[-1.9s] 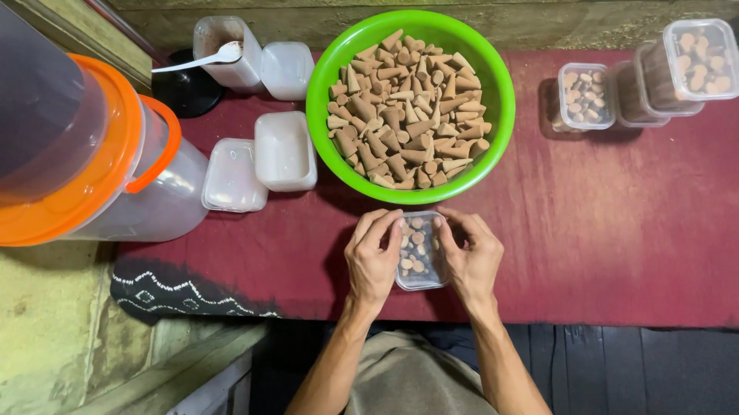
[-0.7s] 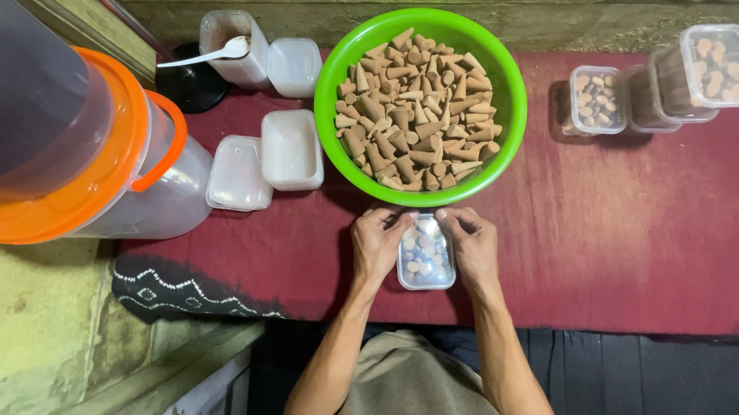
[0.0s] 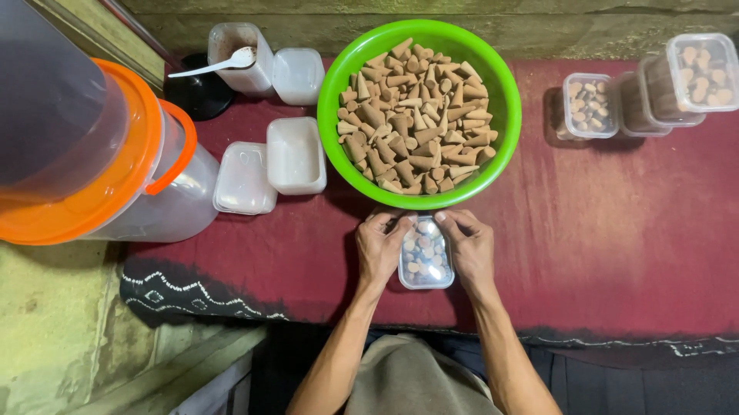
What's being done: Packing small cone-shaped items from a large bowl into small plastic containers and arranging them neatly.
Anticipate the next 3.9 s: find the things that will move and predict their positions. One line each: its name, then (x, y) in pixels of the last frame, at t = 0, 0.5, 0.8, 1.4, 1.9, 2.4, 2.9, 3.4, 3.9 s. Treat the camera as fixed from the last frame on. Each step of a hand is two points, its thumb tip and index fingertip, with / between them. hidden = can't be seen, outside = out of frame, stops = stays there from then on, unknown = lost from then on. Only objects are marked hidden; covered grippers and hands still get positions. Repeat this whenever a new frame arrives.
left hand: (409, 222)/(405, 218) (409, 220)/(400, 217) (422, 255)/(412, 217) (418, 253)/(406, 213) (422, 239)/(413, 219) (419, 263)/(398, 225) (425, 249)/(401, 228) (422, 240)/(404, 227) (424, 265)/(407, 261)
right hand: (436, 216)/(434, 216) (437, 218)/(437, 213) (443, 246)/(444, 215) (433, 251)/(446, 216) (430, 234)/(440, 215) (438, 260)/(451, 229) (435, 255)/(446, 240) (437, 244)/(446, 241) (444, 272)/(455, 249)

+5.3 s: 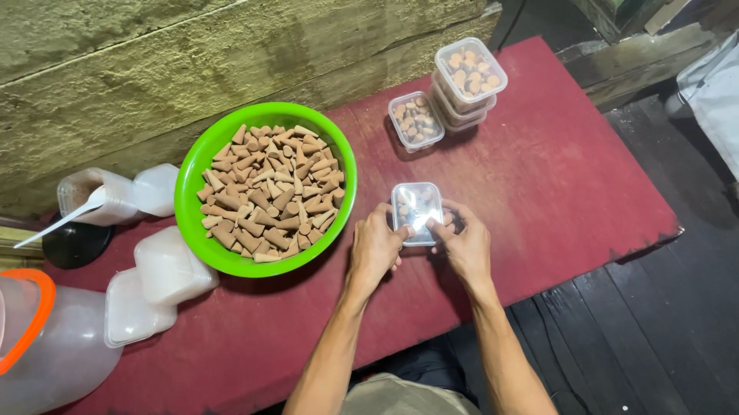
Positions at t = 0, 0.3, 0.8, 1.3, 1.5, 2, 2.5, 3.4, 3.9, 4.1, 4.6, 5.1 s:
lidded clear plastic container of cones: (417, 213) (423, 201) (423, 128) (417, 114) (416, 113) (415, 109) (416, 110) (415, 117) stops
open clear plastic container: (172, 265) (172, 265) (172, 265) (172, 265) (172, 265) (172, 265) (172, 265) (172, 265) (172, 265) (172, 265) (168, 265) (155, 267)
left hand: (409, 232)/(399, 218) (412, 215)/(404, 204) (413, 149)/(402, 134) (415, 147)/(396, 123) (413, 146)/(395, 122) (414, 158)/(394, 118) (421, 162)/(399, 131) (238, 314)/(244, 306) (156, 315)/(138, 294) (148, 314)/(151, 300) (155, 313)/(158, 304) (153, 312)/(154, 309)
right hand: (427, 225)/(439, 203) (434, 211)/(446, 191) (440, 147)/(454, 129) (436, 145)/(455, 118) (433, 146)/(455, 116) (432, 153)/(450, 116) (437, 156)/(451, 121) (451, 170)/(462, 170) (191, 284)/(165, 269) (181, 300)/(165, 289) (200, 294)/(202, 286) (182, 293)/(177, 296)

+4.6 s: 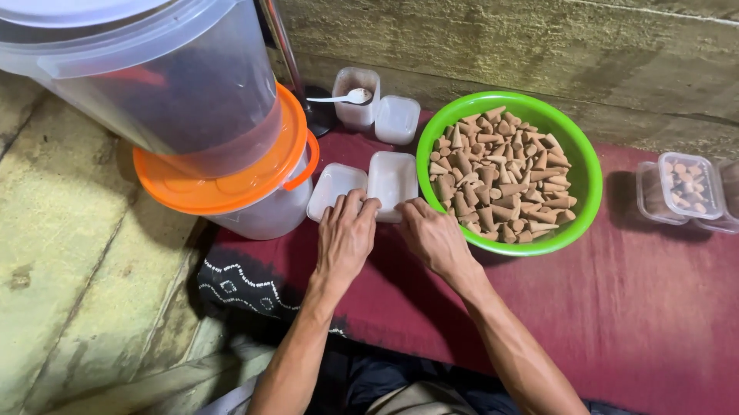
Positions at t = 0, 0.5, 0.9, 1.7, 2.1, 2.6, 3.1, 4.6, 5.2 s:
open clear plastic container: (393, 182) (395, 178) (400, 177) (416, 210) (445, 236) (467, 255) (514, 294) (502, 300) (501, 302)
left hand: (371, 214)/(377, 209) (377, 213)/(381, 212) (391, 213)/(377, 188) (432, 242)/(412, 193) (453, 253)/(424, 201) (447, 235)/(446, 225) (473, 285)/(481, 263) (485, 276)/(482, 258) (485, 279)/(482, 261)
right hand: (403, 221)/(405, 215) (407, 213)/(402, 213) (416, 211)/(412, 209) (455, 213)/(441, 205) (470, 238)/(465, 214) (477, 309)/(473, 293) (507, 331)/(506, 325) (526, 288)/(528, 263) (525, 288)/(526, 264)

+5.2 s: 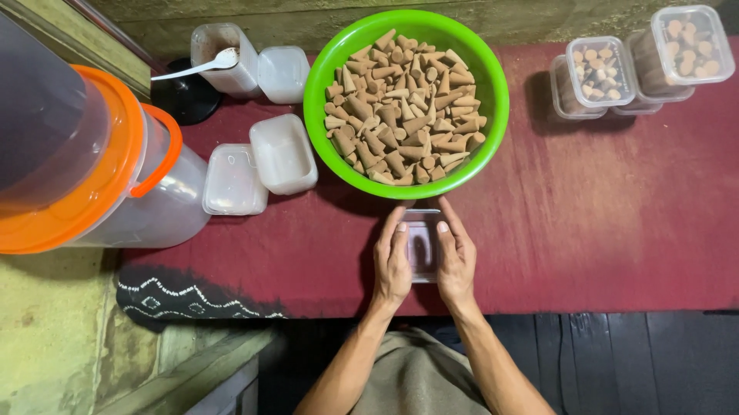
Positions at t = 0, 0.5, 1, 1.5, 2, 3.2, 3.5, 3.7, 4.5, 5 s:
small brown cone: hidden hidden hidden hidden hidden hidden hidden (434, 147) (427, 164) (428, 166)
left hand: (401, 226)/(401, 207) (404, 229)/(400, 208) (406, 237)/(405, 209) (405, 242)/(407, 212) (404, 234)/(400, 211) (416, 160)/(419, 155) (410, 155)/(415, 137) (415, 158)/(417, 139) (418, 161)/(423, 155) (421, 165)/(424, 155)
right hand: (441, 226)/(441, 199) (437, 229)/(439, 201) (435, 235)/(436, 204) (435, 239)/(437, 207) (434, 231)/(437, 203) (422, 167)/(433, 163) (446, 150)/(444, 136) (445, 155)/(439, 135) (424, 178)/(424, 157) (429, 179)/(427, 162)

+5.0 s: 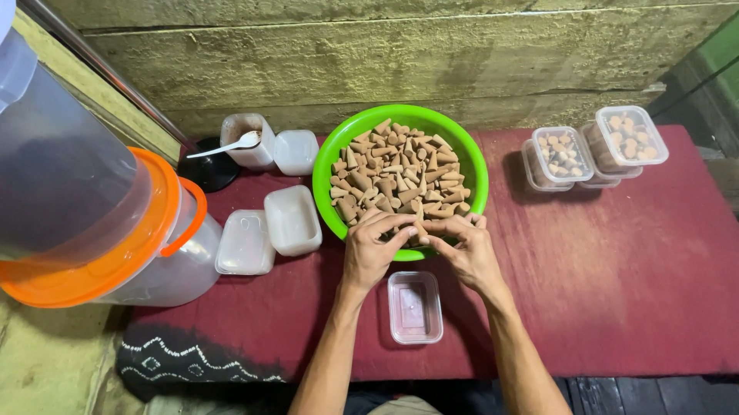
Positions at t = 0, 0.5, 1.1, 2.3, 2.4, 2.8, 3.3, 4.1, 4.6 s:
small brown cone: (420, 229) (415, 245) (422, 287) hidden hidden hidden hidden hidden (425, 281)
left hand: (414, 228)/(417, 220) (412, 244)/(410, 238) (413, 288)/(416, 284) (413, 289)/(416, 268) (412, 290)/(416, 269) (413, 290)/(417, 269) (414, 289)/(417, 269) (414, 288)/(414, 265) (413, 279)/(398, 257)
right hand: (422, 241)/(419, 225) (418, 255)/(420, 238) (430, 297)/(431, 281) (433, 296)/(430, 278) (431, 296)/(431, 279) (431, 293)/(428, 279) (430, 291)/(428, 281) (429, 293)/(426, 280) (471, 261)/(471, 248)

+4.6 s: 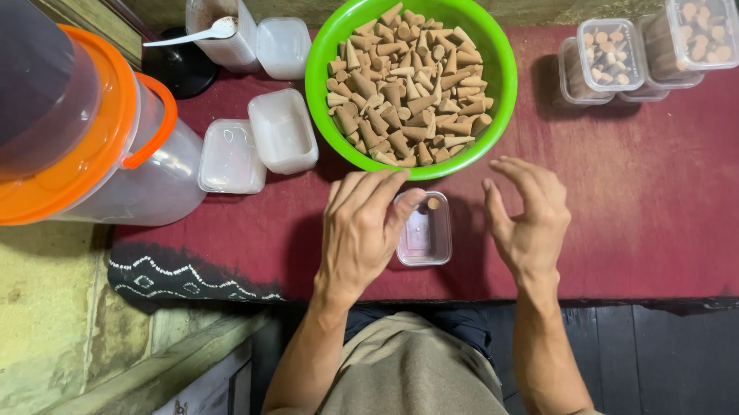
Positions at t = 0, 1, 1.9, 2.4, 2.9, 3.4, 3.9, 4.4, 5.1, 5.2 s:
small brown cone: hidden hidden (425, 138) (428, 216) (424, 229) (434, 224) (433, 228) (421, 237) stops
left hand: (425, 199)/(407, 174) (427, 127)/(434, 117) (421, 133)/(422, 125) (418, 220)/(417, 211) (415, 229)/(410, 222) (423, 239)/(423, 232) (425, 242)/(427, 240) (425, 240)/(420, 222) (416, 239)/(411, 226) (417, 238)/(411, 227)
right hand: (488, 181)/(491, 165) (460, 133)/(464, 130) (427, 154)/(431, 137) (442, 209)/(428, 205) (435, 236)/(434, 221) (441, 227)/(448, 212) (437, 231)/(443, 213) (429, 240)/(428, 229) (439, 234)/(432, 223) (441, 234)/(434, 224)

